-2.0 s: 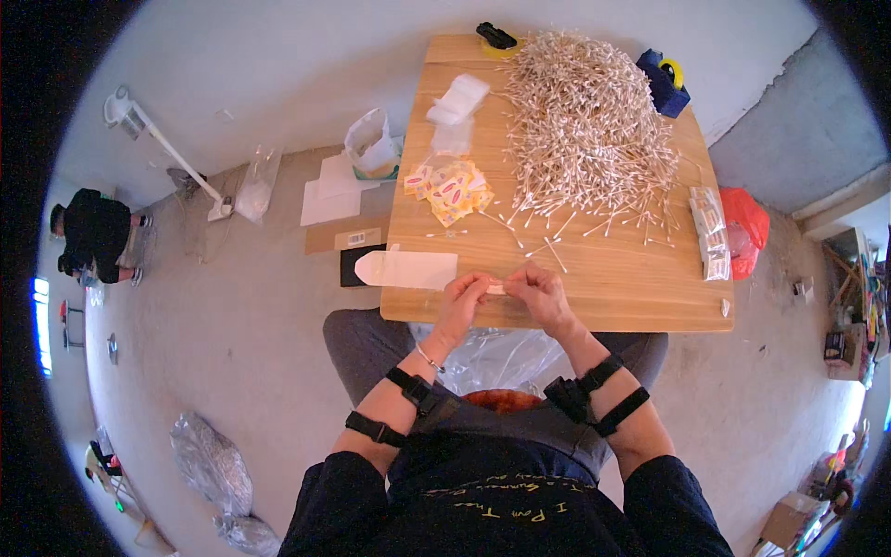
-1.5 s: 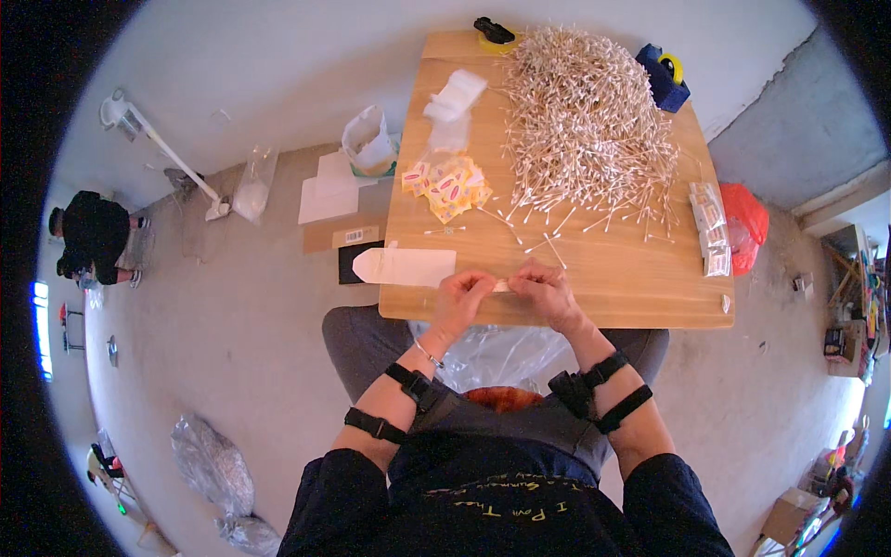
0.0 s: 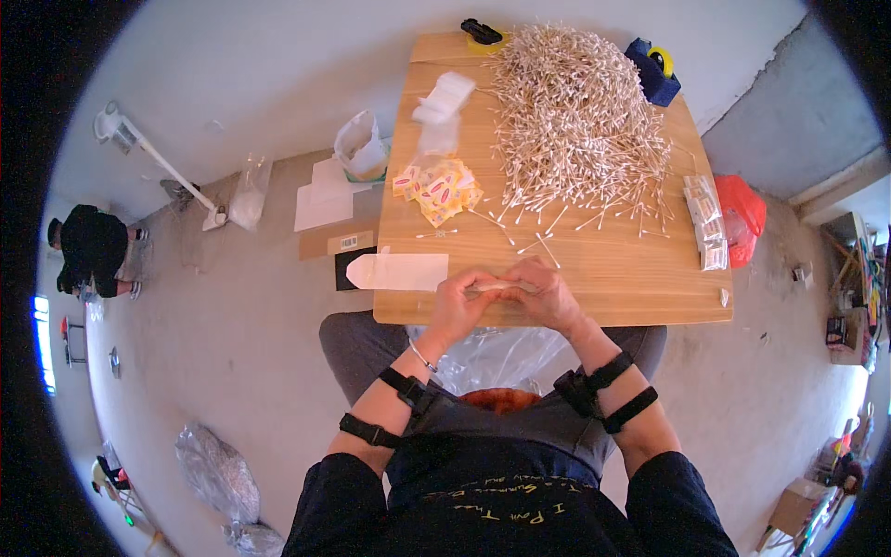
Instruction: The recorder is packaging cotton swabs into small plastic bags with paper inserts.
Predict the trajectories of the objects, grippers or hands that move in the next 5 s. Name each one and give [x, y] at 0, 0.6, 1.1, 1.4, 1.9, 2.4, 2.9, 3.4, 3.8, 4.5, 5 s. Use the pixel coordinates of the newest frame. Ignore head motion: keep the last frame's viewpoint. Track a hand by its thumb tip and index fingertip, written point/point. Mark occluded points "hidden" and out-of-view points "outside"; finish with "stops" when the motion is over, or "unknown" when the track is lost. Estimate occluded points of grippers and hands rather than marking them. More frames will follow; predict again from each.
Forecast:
right hand: [503, 293]/[505, 276] [507, 283]/[510, 278] [507, 284]/[510, 280] [505, 279]/[508, 281] [508, 281]/[509, 284] [508, 283]/[508, 284] [502, 281]/[500, 280] [503, 283]/[507, 276] [505, 280]/[505, 281] [515, 294]/[511, 285] [521, 301]/[509, 281]

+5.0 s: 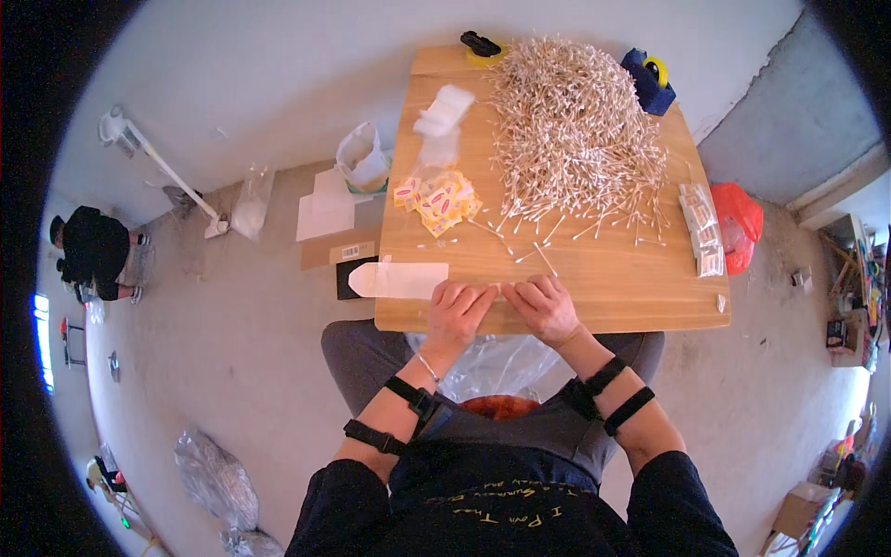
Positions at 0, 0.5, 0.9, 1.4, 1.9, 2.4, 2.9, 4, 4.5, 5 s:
filled cotton swab packet with yellow label: [498, 291] [497, 288] [499, 287] [499, 302] [501, 319] [503, 323] [506, 332] [522, 335] [519, 354] [533, 359]
left hand: [484, 307]/[493, 291] [484, 304]/[494, 287] [486, 302]/[495, 285] [491, 287]/[488, 282] [492, 306]/[491, 300] [489, 306]/[485, 300] [500, 314]/[496, 307] [495, 337]/[492, 295] [531, 381]/[536, 354] [534, 389]/[539, 359]
right hand: [519, 309]/[508, 289] [517, 305]/[509, 285] [518, 306]/[506, 286] [516, 292]/[514, 280] [511, 311]/[512, 307] [524, 317]/[527, 312] [523, 317]/[524, 309] [533, 290]/[531, 296] [514, 310]/[491, 319] [518, 315]/[498, 326]

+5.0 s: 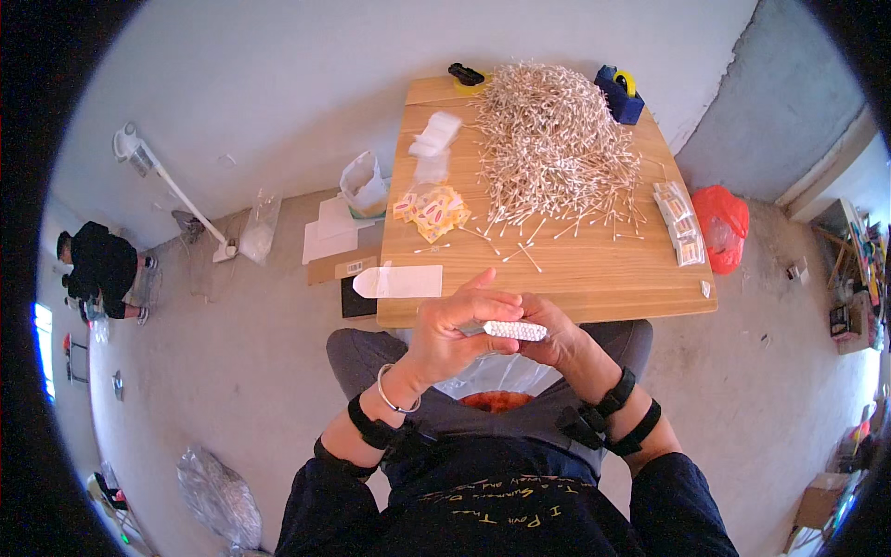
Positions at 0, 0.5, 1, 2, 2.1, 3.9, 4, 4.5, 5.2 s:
filled cotton swab packet with yellow label: [514, 330] [514, 350] [486, 311] [516, 315] [517, 316] [521, 322] [524, 320] [516, 317] [520, 308]
left hand: [514, 353]/[516, 321] [532, 361]/[536, 327] [513, 325]/[509, 302] [519, 340]/[510, 304] [521, 340]/[512, 303] [514, 331]/[506, 308] [518, 336]/[510, 309] [511, 328]/[506, 305] [510, 327]/[505, 299]
right hand: [500, 297]/[483, 308] [506, 292]/[477, 301] [504, 324]/[492, 286] [504, 332]/[495, 313] [503, 332]/[494, 313] [519, 341]/[521, 304] [520, 337]/[522, 302] [518, 336]/[519, 299] [523, 328]/[524, 297]

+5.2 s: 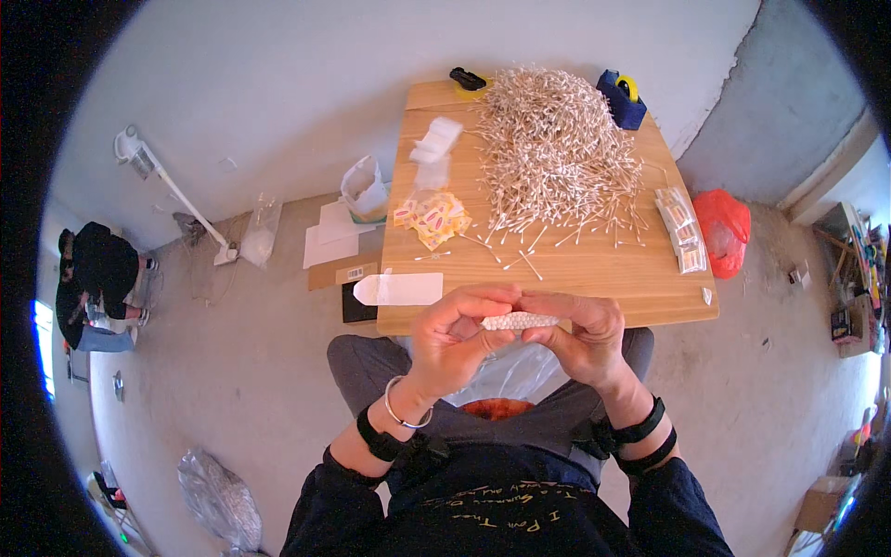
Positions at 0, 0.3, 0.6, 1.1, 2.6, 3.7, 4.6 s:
filled cotton swab packet with yellow label: [519, 320] [522, 311] [487, 316] [487, 302] [485, 305] [487, 307] [486, 298]
left hand: [509, 339]/[505, 311] [457, 295]/[459, 277] [469, 294]/[489, 289] [489, 311]/[489, 293] [476, 302]/[480, 301] [477, 310]/[479, 299] [473, 307]/[479, 293]
right hand: [523, 340]/[524, 309] [523, 333]/[522, 300] [515, 341]/[491, 333] [495, 306]/[493, 288] [490, 298]/[491, 303] [504, 313]/[495, 302] [506, 314]/[496, 296]

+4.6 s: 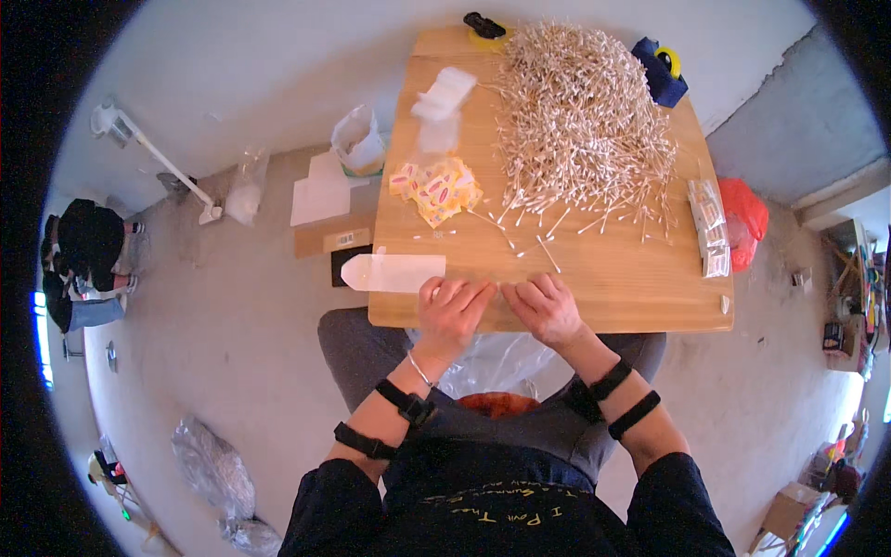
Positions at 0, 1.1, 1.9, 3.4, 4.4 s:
filled cotton swab packet with yellow label: [497, 290] [496, 282] [527, 305] [715, 282] [715, 282]
left hand: [482, 300]/[489, 285] [486, 275]/[490, 280] [495, 290]/[495, 284] [470, 294]/[472, 292] [486, 309]/[488, 303]
right hand: [518, 308]/[509, 288] [508, 280]/[511, 279] [510, 294]/[514, 288] [681, 272]/[709, 268] [463, 137]/[462, 144]

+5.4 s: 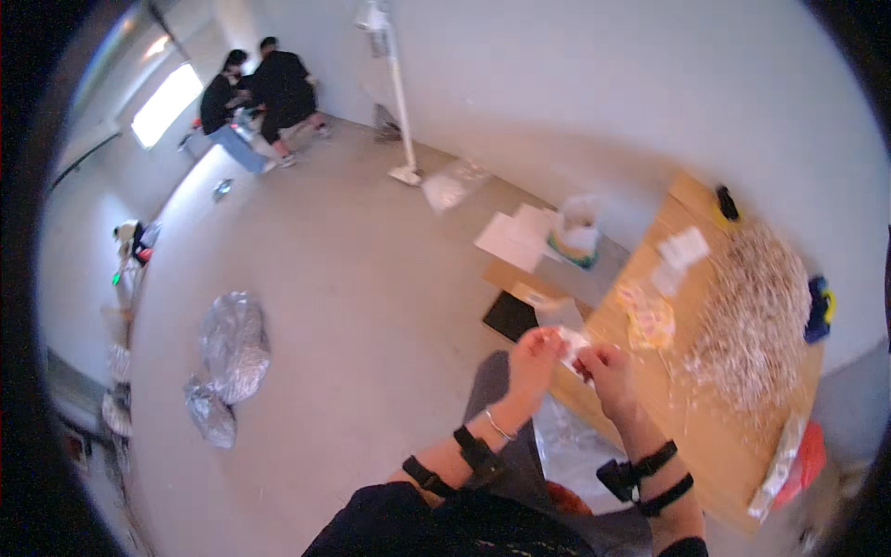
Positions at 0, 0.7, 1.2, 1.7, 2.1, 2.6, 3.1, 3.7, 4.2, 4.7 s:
small empty clear plastic bag: [562, 323] [550, 336] [541, 326] [539, 331] [524, 313] [529, 322] [532, 331] [532, 335] [531, 330] [537, 335]
left hand: [556, 338]/[556, 332] [553, 350]/[554, 345] [541, 341]/[541, 335] [540, 343]/[535, 330] [530, 327]/[518, 332] [537, 344]/[528, 339] [539, 345]/[530, 341] [541, 342]/[546, 351] [545, 344]/[549, 352] [531, 350]/[526, 359]
right hand: [579, 352]/[576, 364] [557, 336]/[563, 349] [552, 346]/[561, 352] [553, 347]/[559, 344] [548, 325]/[548, 323] [556, 326]/[556, 328] [564, 324]/[560, 321] [563, 322]/[559, 324] [562, 328]/[560, 329] [574, 344]/[586, 326]

